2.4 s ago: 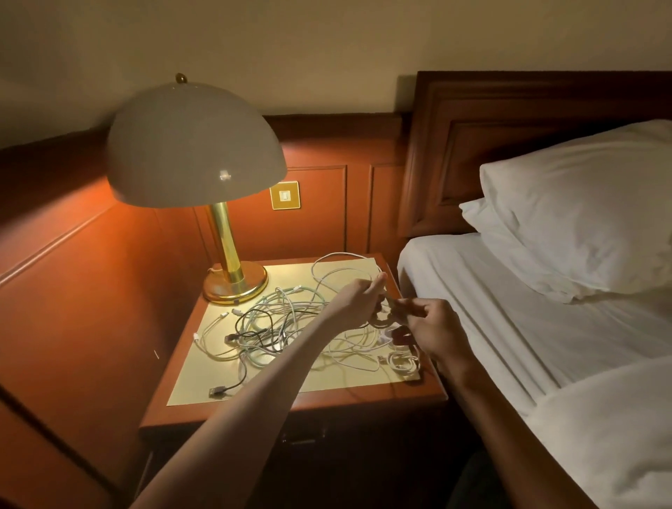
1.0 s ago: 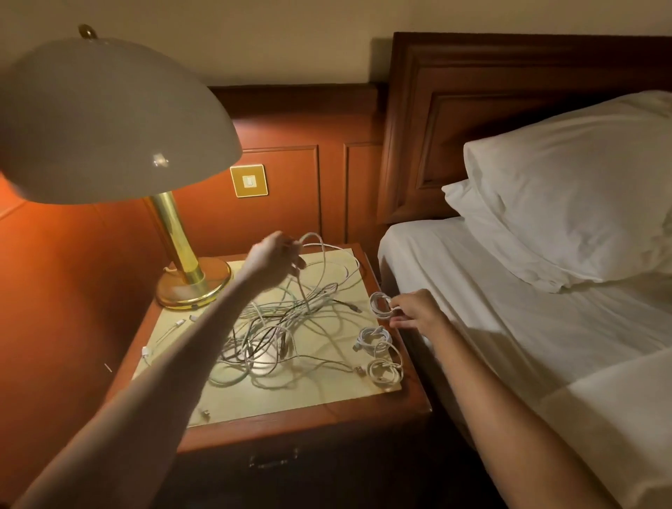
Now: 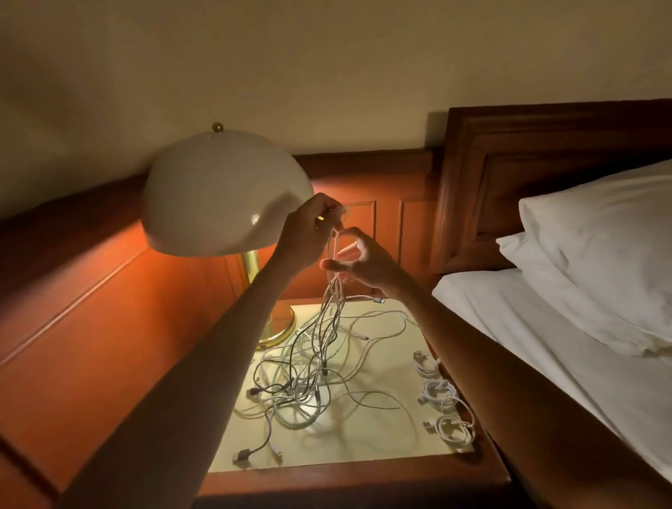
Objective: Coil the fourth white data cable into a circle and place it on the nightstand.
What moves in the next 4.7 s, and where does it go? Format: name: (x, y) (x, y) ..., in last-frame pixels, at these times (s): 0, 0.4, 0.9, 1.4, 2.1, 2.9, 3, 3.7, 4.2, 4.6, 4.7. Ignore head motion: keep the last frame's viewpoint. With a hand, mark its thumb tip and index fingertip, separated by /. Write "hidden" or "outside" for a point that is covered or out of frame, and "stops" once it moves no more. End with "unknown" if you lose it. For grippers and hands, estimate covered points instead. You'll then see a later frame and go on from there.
white data cable: (335, 239) (333, 213) (329, 184) (331, 174) (363, 230) (332, 33) (293, 178) (392, 199) (308, 372) (336, 370) (333, 431)
tangle of white and black cables: (307, 362) (316, 365) (321, 379) (315, 392) stops
left hand: (339, 208)/(340, 214) (349, 306)/(330, 272) (347, 277)/(346, 280) (348, 277)/(340, 263) (256, 258)/(254, 272) (60, 86)/(119, 123) (83, 94)/(124, 137) (264, 274)/(284, 298) (283, 322)/(314, 358) (304, 375)/(354, 398) (275, 321)/(330, 320)
right hand: (323, 264)/(333, 241) (331, 200)/(332, 204) (344, 152)/(339, 156) (351, 147)/(347, 147) (393, 189)/(388, 195) outside/(333, 43) (359, 112)/(360, 212) (369, 184)/(342, 225) (327, 328)/(315, 337) (331, 304)/(316, 325) (324, 340)/(313, 379)

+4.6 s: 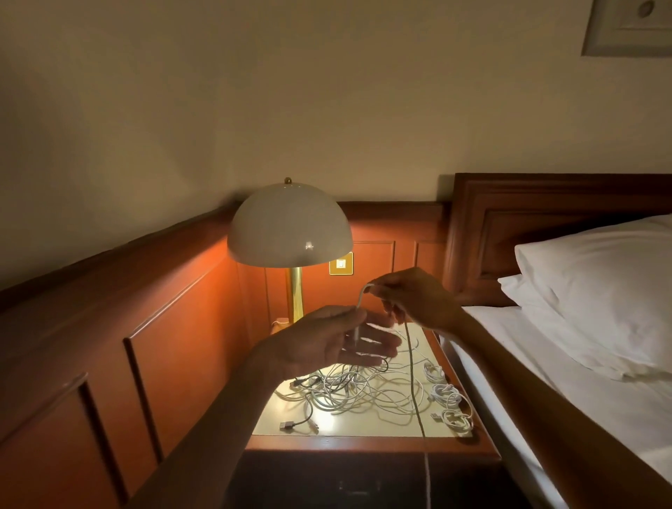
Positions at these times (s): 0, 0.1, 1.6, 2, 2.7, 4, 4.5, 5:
white data cable: (388, 299) (385, 331) (359, 338) (345, 362) (332, 355) (383, 362) (376, 370) (376, 380)
left hand: (367, 311)/(394, 323) (353, 284)/(381, 285) (363, 327)/(364, 347) (333, 310)/(351, 310) (323, 312)/(344, 311) (387, 357)/(388, 376) (387, 352)/(382, 376) (388, 356)/(387, 380)
right hand: (376, 288)/(367, 298) (370, 312)/(364, 331) (361, 320)/(363, 323) (354, 374)/(348, 385) (351, 382)/(344, 397) (386, 372)/(391, 367) (393, 334)/(385, 345) (394, 356)/(378, 364)

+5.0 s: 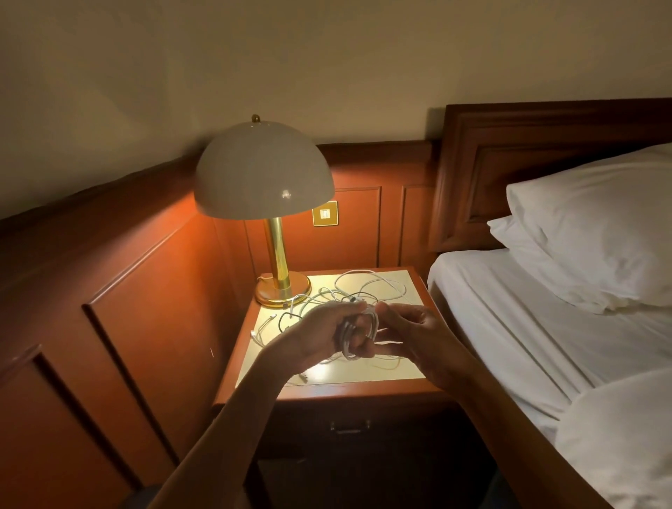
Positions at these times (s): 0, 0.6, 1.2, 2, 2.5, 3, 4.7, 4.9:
white data cable: (358, 332) (373, 317) (372, 320) (367, 322) (366, 335) (359, 334) (350, 316) (345, 318)
left hand: (371, 306)/(369, 332) (366, 285)/(373, 311) (365, 288)/(374, 305) (370, 293)/(368, 303) (372, 301)/(372, 324) (365, 299)/(356, 333) (360, 279)/(346, 314) (342, 282)/(339, 311)
right hand: (377, 306)/(361, 315) (390, 290)/(379, 297) (379, 302)/(384, 290) (373, 316)/(367, 319) (368, 324)/(367, 326) (363, 331)/(369, 294) (369, 304)/(363, 299) (359, 318)/(349, 307)

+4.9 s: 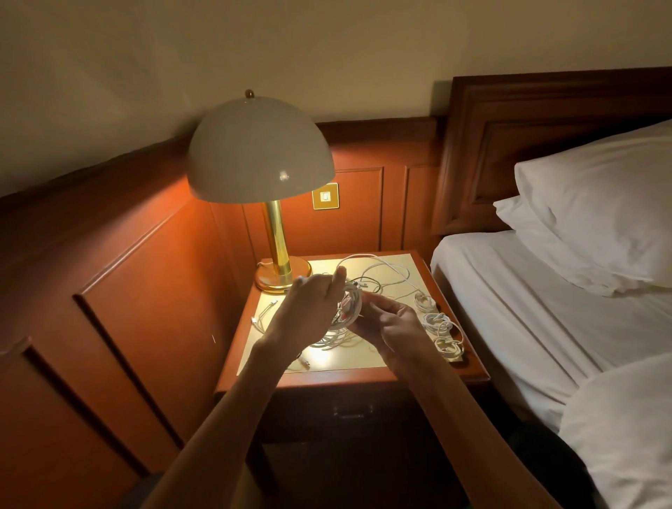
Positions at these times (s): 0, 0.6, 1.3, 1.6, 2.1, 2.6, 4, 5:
white data cable: (348, 305) (348, 305) (359, 312) (355, 318) (356, 313) (356, 319) (345, 318) (351, 306)
left hand: (343, 268)/(340, 298) (353, 273)/(349, 286) (361, 291)/(362, 299) (361, 301)/(359, 319) (358, 294)/(364, 311) (364, 304)/(366, 323) (350, 291)/(345, 314) (354, 275)/(346, 296)
right hand: (362, 305)/(351, 293) (351, 307)/(342, 304) (355, 318)/(370, 281) (350, 327)/(364, 289) (364, 293)/(365, 296) (360, 309)/(359, 298) (352, 315)/(355, 342) (357, 304)/(349, 321)

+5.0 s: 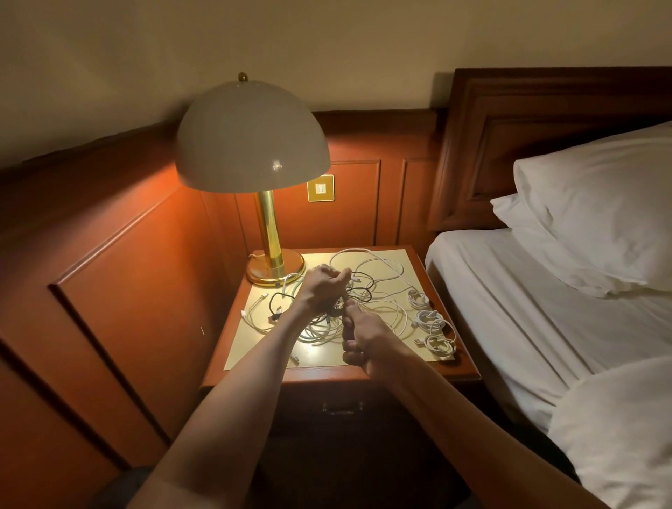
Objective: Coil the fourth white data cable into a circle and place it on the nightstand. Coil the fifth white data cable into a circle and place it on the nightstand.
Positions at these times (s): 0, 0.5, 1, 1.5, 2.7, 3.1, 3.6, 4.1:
white data cable: (342, 303) (346, 303) (362, 309) (420, 297) (412, 276) stops
white data cable: (364, 262) (364, 262) (364, 262) (364, 262) (366, 221) (353, 172) (352, 97) (378, 68)
left hand: (347, 271)/(339, 292) (355, 269)/(345, 291) (370, 276)/(361, 298) (421, 269)/(416, 302) (366, 212)/(362, 215) (355, 138)/(354, 133) (329, 138)/(326, 120) (335, 194)/(336, 191)
right hand: (349, 301)/(340, 318) (350, 304)/(345, 325) (370, 311)/(371, 332) (432, 296)/(423, 291) (411, 268)/(424, 279) (344, 193)/(356, 166) (351, 94)/(349, 112) (377, 34)/(367, 53)

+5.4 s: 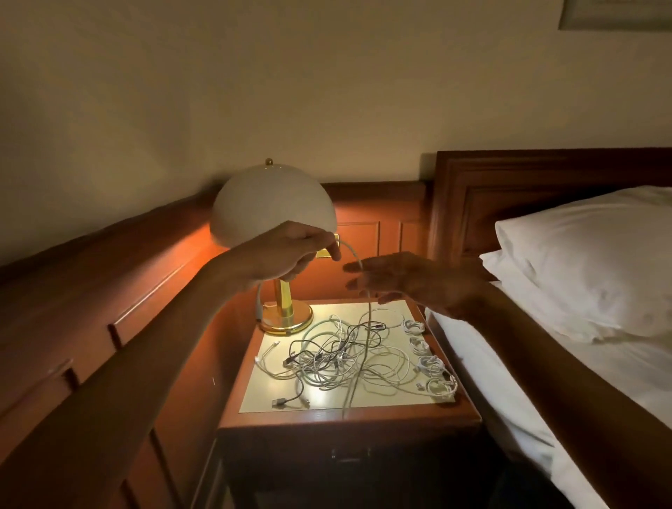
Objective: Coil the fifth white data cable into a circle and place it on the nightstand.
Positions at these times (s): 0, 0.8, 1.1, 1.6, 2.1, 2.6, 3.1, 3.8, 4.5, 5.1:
white data cable: (357, 260) (380, 153) (387, 142) (357, 232) (367, 272) (364, 279) (332, 335) (332, 323) (317, 300) (335, 335)
left hand: (327, 235)/(329, 255) (335, 237)/(344, 244) (317, 229)/(327, 244) (304, 217)/(321, 226) (335, 291)/(354, 297) (339, 286)/(363, 298) (329, 285)/(338, 276) (318, 288)/(341, 280) (311, 287)/(307, 294) (339, 321)/(341, 344)
right hand: (354, 285)/(342, 273) (383, 145)/(377, 141) (404, 134)/(390, 143) (355, 235)/(342, 240) (353, 250)/(341, 253) (347, 258)/(337, 260) (343, 349)/(336, 353) (336, 351)/(326, 361) (331, 293)/(323, 297) (335, 330)/(337, 332)

